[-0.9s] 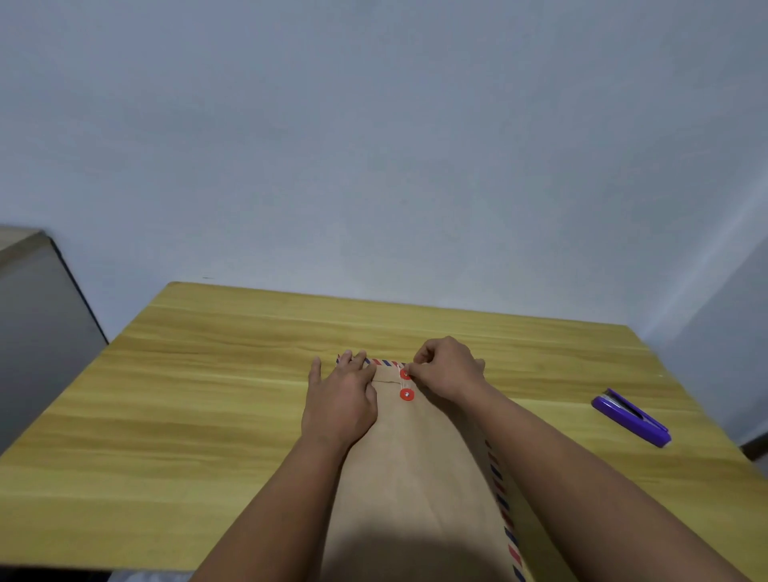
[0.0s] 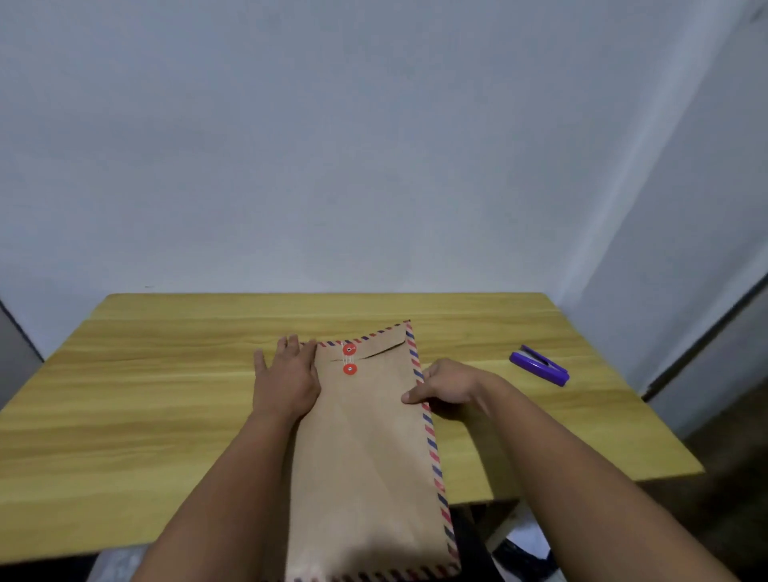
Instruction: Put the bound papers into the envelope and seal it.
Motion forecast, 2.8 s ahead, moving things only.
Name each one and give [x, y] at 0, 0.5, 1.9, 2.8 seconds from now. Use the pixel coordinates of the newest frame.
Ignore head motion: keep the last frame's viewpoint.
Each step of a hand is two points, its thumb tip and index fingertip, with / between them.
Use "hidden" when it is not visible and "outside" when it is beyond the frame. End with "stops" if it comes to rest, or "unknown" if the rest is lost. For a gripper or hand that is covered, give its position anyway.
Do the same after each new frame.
brown envelope with striped border: [364, 442] [397, 423] [367, 377] [365, 365]
left hand: [306, 362]/[311, 342] [468, 403]/[414, 353] [334, 384]/[316, 354] [347, 376]/[328, 348]
right hand: [404, 402]/[415, 404] [443, 340]/[446, 347] [391, 379]/[415, 350] [380, 371]/[403, 345]

